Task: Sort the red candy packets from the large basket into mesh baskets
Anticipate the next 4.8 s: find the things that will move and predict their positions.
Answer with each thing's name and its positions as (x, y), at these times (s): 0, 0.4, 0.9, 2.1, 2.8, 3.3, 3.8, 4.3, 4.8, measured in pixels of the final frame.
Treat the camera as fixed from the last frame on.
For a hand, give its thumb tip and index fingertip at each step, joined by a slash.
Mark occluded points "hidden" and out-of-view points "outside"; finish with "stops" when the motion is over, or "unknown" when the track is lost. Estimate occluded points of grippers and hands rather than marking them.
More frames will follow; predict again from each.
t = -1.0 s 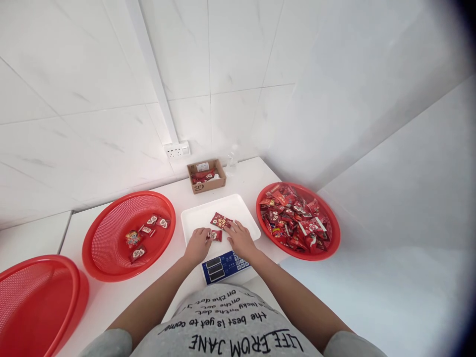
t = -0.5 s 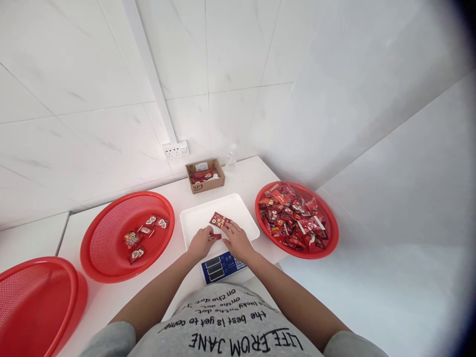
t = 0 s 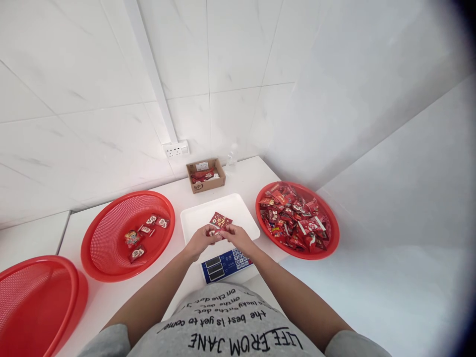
left hand: (223, 236)/(218, 233) (223, 234)/(220, 233) (220, 230)/(218, 234) (210, 233)/(207, 222) (218, 249)/(219, 234) (217, 249)/(219, 234) stops
right hand: (221, 231)/(221, 234) (222, 230)/(226, 234) (222, 228)/(223, 234) (259, 215)/(255, 214) (283, 208)/(278, 205) (238, 230)/(233, 222) (273, 227)/(276, 218) (287, 226)/(296, 221) (275, 223)/(281, 215)

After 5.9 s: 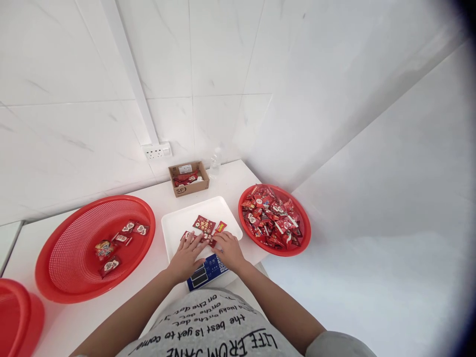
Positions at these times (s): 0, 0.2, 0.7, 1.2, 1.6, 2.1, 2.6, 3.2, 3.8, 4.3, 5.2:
large red candy packet with cartoon: hidden hidden hidden hidden hidden hidden hidden hidden (264, 229) (262, 219) (212, 242)
left hand: (203, 258)/(208, 240) (206, 261)/(209, 241) (202, 256)/(204, 239) (200, 253)/(202, 237) (200, 253)/(202, 237) (204, 257)/(207, 237) (204, 255)/(205, 242) (202, 258)/(203, 243) (198, 261)/(200, 247) (200, 253)/(201, 241) (210, 246)/(208, 240)
right hand: (213, 249)/(210, 239) (215, 249)/(210, 240) (218, 248)/(213, 240) (217, 248)/(213, 241) (220, 241)/(218, 231) (216, 243)/(213, 230) (257, 230)/(259, 221) (261, 233)/(261, 222) (276, 230)/(271, 224) (274, 219)/(270, 217) (217, 244)/(216, 232)

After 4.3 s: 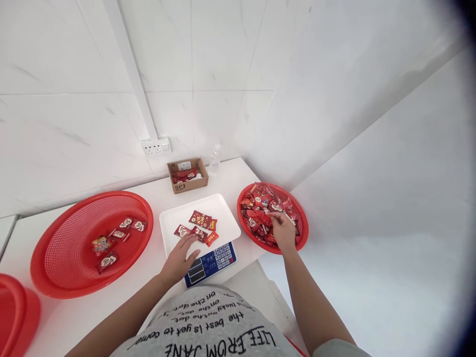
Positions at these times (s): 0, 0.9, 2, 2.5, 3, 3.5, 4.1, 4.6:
dark red candy packet with white logo: (181, 231) (181, 231) (181, 231) (181, 231) (183, 228) (186, 222) (187, 217) (187, 218)
large red candy packet with cartoon: (260, 217) (211, 239) hidden hidden (263, 230) stops
dark red candy packet with white logo: hidden hidden hidden (264, 218) (222, 227) (215, 226) (214, 217) (215, 218)
left hand: (198, 249)/(199, 238) (208, 243)/(207, 237) (202, 245)/(202, 247) (194, 253)/(194, 248) (194, 249)/(194, 233) (198, 244)/(201, 229) (198, 245)/(201, 229) (173, 244)/(169, 230)
right hand: (273, 217)/(268, 215) (216, 241)/(215, 229) (253, 223)/(253, 217) (258, 217)/(259, 215) (222, 231)/(221, 221) (218, 238)/(210, 230) (211, 237)/(207, 225) (238, 235)/(237, 226)

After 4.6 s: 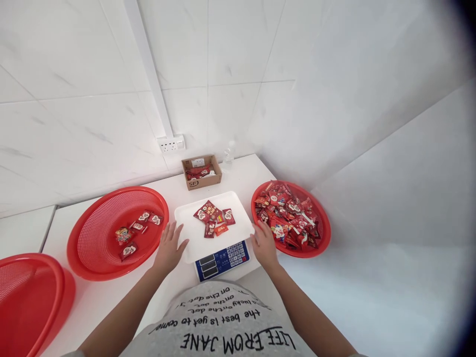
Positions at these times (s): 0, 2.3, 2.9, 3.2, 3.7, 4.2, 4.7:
small orange-red candy packet: (221, 229) (221, 229) (221, 229) (221, 229) (219, 235) (223, 236) (201, 236)
dark red candy packet with white logo: (210, 229) (210, 229) (210, 229) (210, 229) (208, 234) (173, 211) (146, 193)
red mesh basket: (27, 304) hidden (122, 208) stops
right hand: (252, 234)/(250, 225) (262, 237)/(264, 229) (263, 237)/(263, 228) (247, 235)/(246, 227) (222, 239)/(218, 231) (224, 239)/(222, 235) (218, 228)/(216, 219)

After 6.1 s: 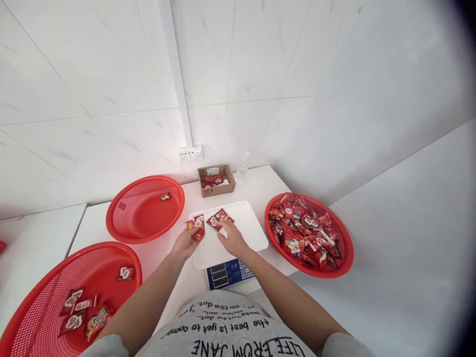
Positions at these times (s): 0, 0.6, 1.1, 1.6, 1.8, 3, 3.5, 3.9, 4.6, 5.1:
dark red candy packet with white logo: (213, 222) (219, 225) (217, 231) (172, 210) (159, 206) stops
dark red candy packet with gold pattern: (224, 217) (219, 234) (219, 241) (173, 216) (170, 216) (159, 215) stops
small orange-red candy packet: (197, 234) (163, 215) (163, 215) hidden hidden hidden hidden hidden hidden hidden
small red and yellow candy packet: (190, 224) (144, 229) stops
dark red candy packet with white logo: (199, 223) (166, 200) stops
dark red candy packet: hidden hidden hidden hidden hidden hidden (239, 240) (228, 233) (234, 232) (239, 231)
red candy packet with white dots: hidden hidden hidden hidden hidden (292, 227) (249, 240) (247, 228) stops
left hand: (198, 225)/(197, 222) (193, 222)/(191, 219) (222, 231)/(225, 231) (173, 209)/(175, 207) (171, 210)/(174, 209) (221, 244)/(221, 243) (225, 234)/(223, 238) (221, 239)/(216, 225) (230, 243)/(232, 231) (228, 246)/(233, 235)
right hand: (218, 234)/(213, 225) (223, 236)/(216, 232) (221, 245)/(215, 230) (257, 241)/(258, 227) (285, 241)/(287, 230) (280, 225)/(279, 223) (238, 230)/(236, 231) (240, 241)/(238, 228) (308, 241)/(317, 234) (292, 227)/(302, 217)

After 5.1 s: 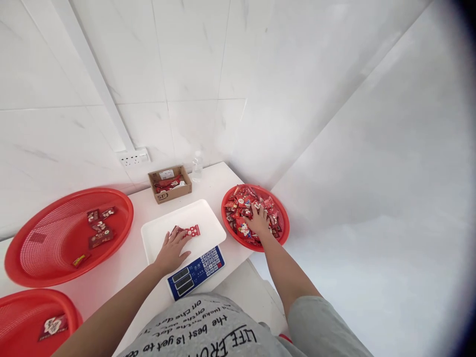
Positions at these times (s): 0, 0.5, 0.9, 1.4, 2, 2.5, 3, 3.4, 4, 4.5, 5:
dark red candy packet: (179, 231) (179, 231) (179, 231) (179, 231) (179, 231) (176, 239) (174, 244) (177, 243) stops
small orange-red candy packet: hidden hidden hidden (191, 234) (188, 234) (189, 227) (187, 219) stops
bright red candy packet with white print: hidden hidden (233, 211) (199, 237) (197, 225) (200, 237) (203, 233) (198, 236) stops
dark red candy packet with white logo: hidden hidden hidden (211, 229) (209, 219) (211, 229) (201, 219) (201, 218) (200, 217) (211, 220) (192, 277)
left hand: (188, 251)/(192, 238) (187, 254)/(191, 241) (196, 244)/(193, 231) (182, 247)/(181, 245) (178, 256)/(180, 245) (189, 247)/(191, 232) (183, 245)/(178, 228) (180, 251)/(180, 234) (182, 257)/(183, 241) (178, 263)/(179, 248) (192, 283)/(191, 290)
right hand: (245, 216)/(252, 206) (257, 211)/(257, 208) (239, 206)/(238, 206) (203, 228)/(203, 229) (203, 217)/(201, 219) (205, 228)/(203, 230) (202, 235)/(203, 221) (201, 242)/(196, 231) (200, 226)/(198, 222) (210, 226)/(210, 225) (192, 289)/(187, 275)

